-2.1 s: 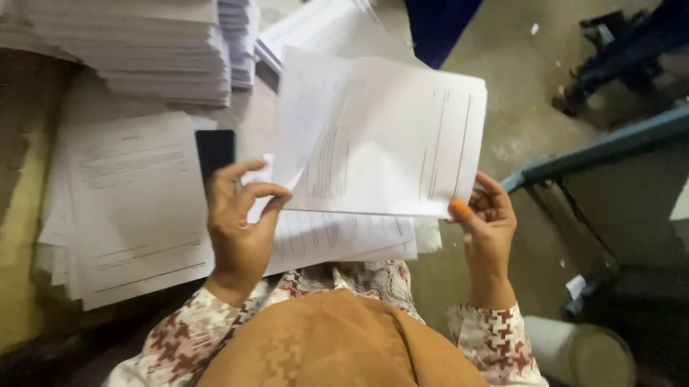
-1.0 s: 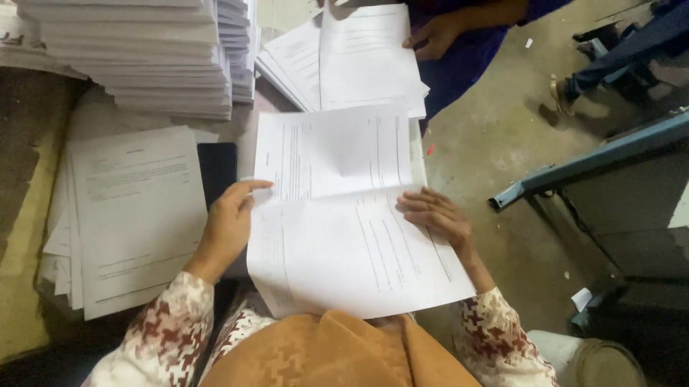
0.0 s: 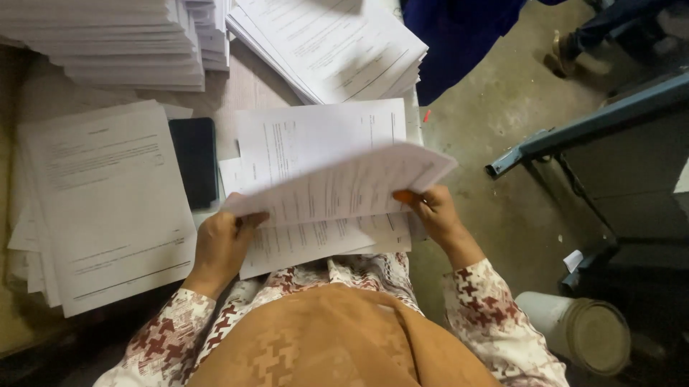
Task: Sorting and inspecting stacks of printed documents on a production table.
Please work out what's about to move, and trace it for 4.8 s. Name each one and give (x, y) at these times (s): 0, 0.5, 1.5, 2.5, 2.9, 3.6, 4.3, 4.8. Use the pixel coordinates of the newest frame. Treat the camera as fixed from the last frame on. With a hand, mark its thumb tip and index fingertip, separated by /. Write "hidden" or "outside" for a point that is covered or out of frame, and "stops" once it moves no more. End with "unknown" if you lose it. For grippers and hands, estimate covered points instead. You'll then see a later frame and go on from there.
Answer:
folded printed sheet: (334, 177) (321, 168) (323, 163) (323, 201) (318, 202) (332, 251) stops
folded printed sheet: (334, 43) (334, 43) (334, 43) (334, 43) (334, 43) (345, 51) (359, 155) (359, 177)
left hand: (263, 222)/(250, 217) (273, 228)/(238, 194) (278, 246)/(289, 232) (240, 260)/(243, 240) (238, 257)/(250, 228) (239, 231)/(243, 205) (249, 182)/(242, 150) (255, 229)/(250, 224)
right hand: (399, 194)/(393, 192) (384, 212)/(397, 178) (352, 243)/(347, 226) (397, 220)/(403, 206) (390, 191)/(411, 173) (405, 121)/(418, 104) (432, 197)/(443, 175) (447, 203)/(466, 163)

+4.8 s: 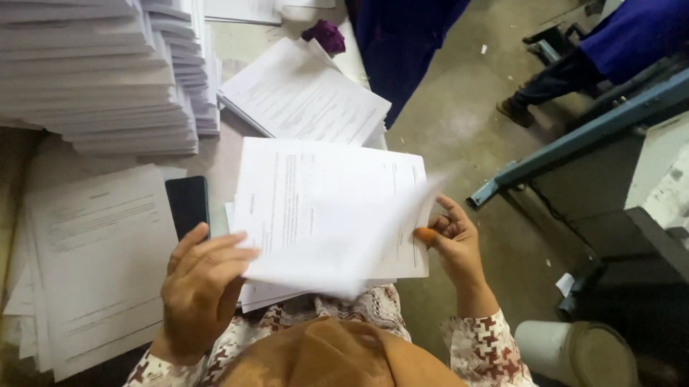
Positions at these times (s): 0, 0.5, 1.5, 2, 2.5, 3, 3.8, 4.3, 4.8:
folded printed sheet: (334, 215) (330, 217) (308, 220) (318, 223) (313, 220) (312, 228) stops
folded printed sheet: hidden hidden hidden (308, 112) (308, 112) (308, 112) (321, 104) (364, 127) (359, 189)
left hand: (246, 267)/(241, 263) (215, 173)/(210, 177) (258, 246)/(261, 231) (259, 268)/(244, 262) (285, 286)/(299, 268) (267, 323)/(268, 279) (264, 318)/(265, 286) (246, 237)/(227, 203) (253, 249)/(242, 219)
right hand: (420, 234)/(433, 198) (450, 231)/(461, 191) (373, 234)/(362, 228) (384, 248)/(386, 243) (347, 266)/(347, 247) (388, 282)/(385, 252) (380, 140)/(388, 139) (441, 174)/(455, 173) (430, 223)/(439, 212)

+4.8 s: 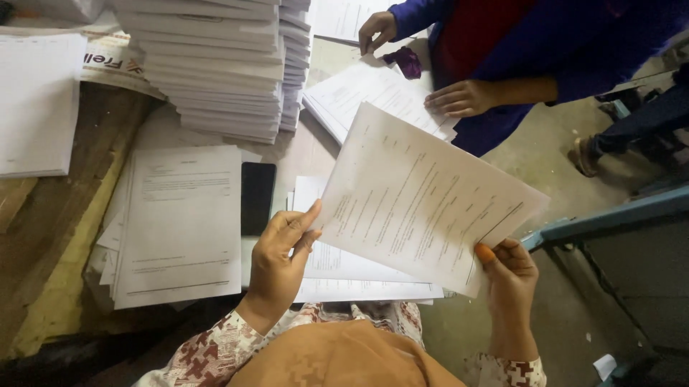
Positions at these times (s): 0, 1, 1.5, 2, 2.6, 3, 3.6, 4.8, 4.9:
folded printed sheet: (425, 199) (409, 214) (381, 237) (373, 223) (370, 222) (373, 227) (364, 250) stops
folded printed sheet: hidden hidden hidden hidden (380, 122) (380, 122) (381, 115) (394, 188) (387, 204)
left hand: (316, 234)/(316, 204) (312, 160)/(301, 158) (299, 251)/(329, 241) (324, 273)/(303, 253) (309, 282)/(314, 256) (322, 295)/(340, 277) (315, 302)/(331, 261) (316, 215)/(317, 213) (317, 233)/(315, 227)
right hand: (480, 250)/(491, 241) (488, 247)/(534, 233) (427, 275)/(415, 258) (417, 250)/(422, 249) (409, 249)/(440, 220) (358, 312)/(351, 277) (400, 161)/(424, 169) (463, 250)/(472, 234) (473, 253)/(475, 232)

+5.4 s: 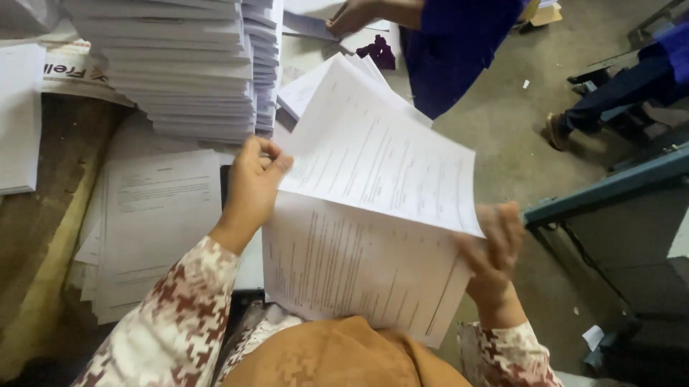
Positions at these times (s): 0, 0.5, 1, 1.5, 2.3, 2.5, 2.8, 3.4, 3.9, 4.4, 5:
folded printed sheet: (371, 210) (369, 226) (355, 206) (343, 214) (333, 228) (333, 228) (333, 228) (333, 228) (333, 228) (333, 228) hidden
folded printed sheet: hidden hidden (356, 116) (356, 116) (365, 134) (370, 151) (385, 169) (389, 178) (382, 185) (366, 195) (350, 211)
left hand: (287, 161)/(277, 157) (288, 257)/(315, 239) (297, 251)/(282, 228) (314, 264)/(327, 240) (322, 249)/(327, 239) (293, 184)/(281, 163) (304, 192)/(296, 164) (297, 201)/(297, 180) (303, 209)/(291, 204) (263, 193)/(261, 196) (268, 177)/(259, 165)
right hand: (450, 240)/(463, 233) (405, 253)/(399, 239) (402, 252)/(440, 214) (396, 255)/(408, 231) (413, 170)/(431, 160) (433, 200)/(452, 184) (446, 225)/(464, 207) (449, 233)/(474, 212) (442, 235)/(463, 213) (451, 235)/(444, 216) (424, 249)/(415, 243)

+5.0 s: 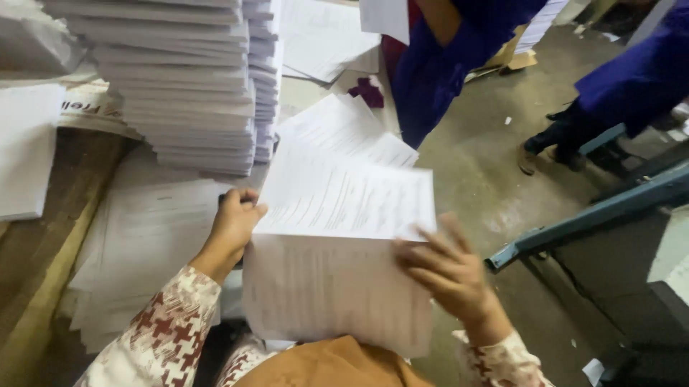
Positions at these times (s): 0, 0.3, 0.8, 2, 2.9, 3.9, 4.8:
folded printed sheet: (342, 236) (345, 250) (351, 261) (329, 229) (328, 240) (322, 244) (293, 223)
folded printed sheet: hidden hidden hidden (402, 257) (393, 251) (396, 279) (388, 268)
left hand: (265, 207)/(257, 196) (272, 258)/(286, 243) (277, 262)/(281, 260) (268, 258)/(249, 240) (277, 278)/(253, 243) (256, 275)/(263, 261) (236, 275)/(233, 256)
right hand: (412, 273)/(403, 266) (397, 273)/(394, 264) (391, 267)/(414, 269) (406, 268)/(410, 264) (399, 276)/(409, 257) (399, 236)/(406, 233) (433, 240)/(431, 234)

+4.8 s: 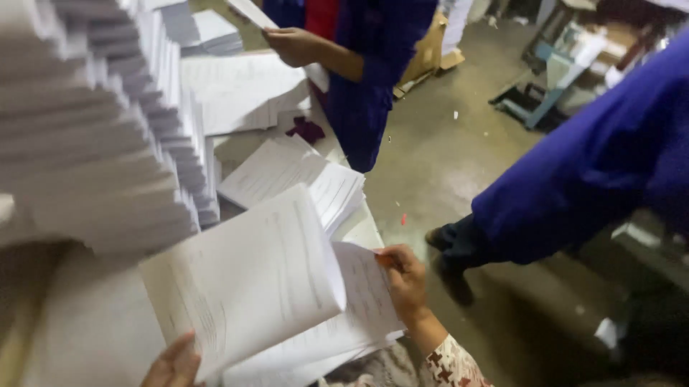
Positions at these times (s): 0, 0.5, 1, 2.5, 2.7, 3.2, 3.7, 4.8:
folded printed sheet: (245, 282) (289, 305) (290, 307) (240, 289) hidden hidden hidden hidden
folded printed sheet: (350, 301) (476, 231) (482, 254) (328, 293) (320, 307) (299, 291) (297, 324) (302, 335)
left hand: (196, 356)/(190, 335) (250, 356)/(235, 322) (342, 382)/(351, 334) (261, 335)/(254, 334) (234, 347)/(231, 349) (224, 269)/(217, 272) (230, 335)/(231, 297) (246, 358)/(234, 344)
right hand: (387, 259)/(383, 255) (547, 249)/(564, 247) (530, 247)/(543, 239) (401, 264)/(409, 253) (408, 264)/(407, 248) (397, 300)/(392, 267) (373, 309)/(368, 306) (387, 329)/(372, 312)

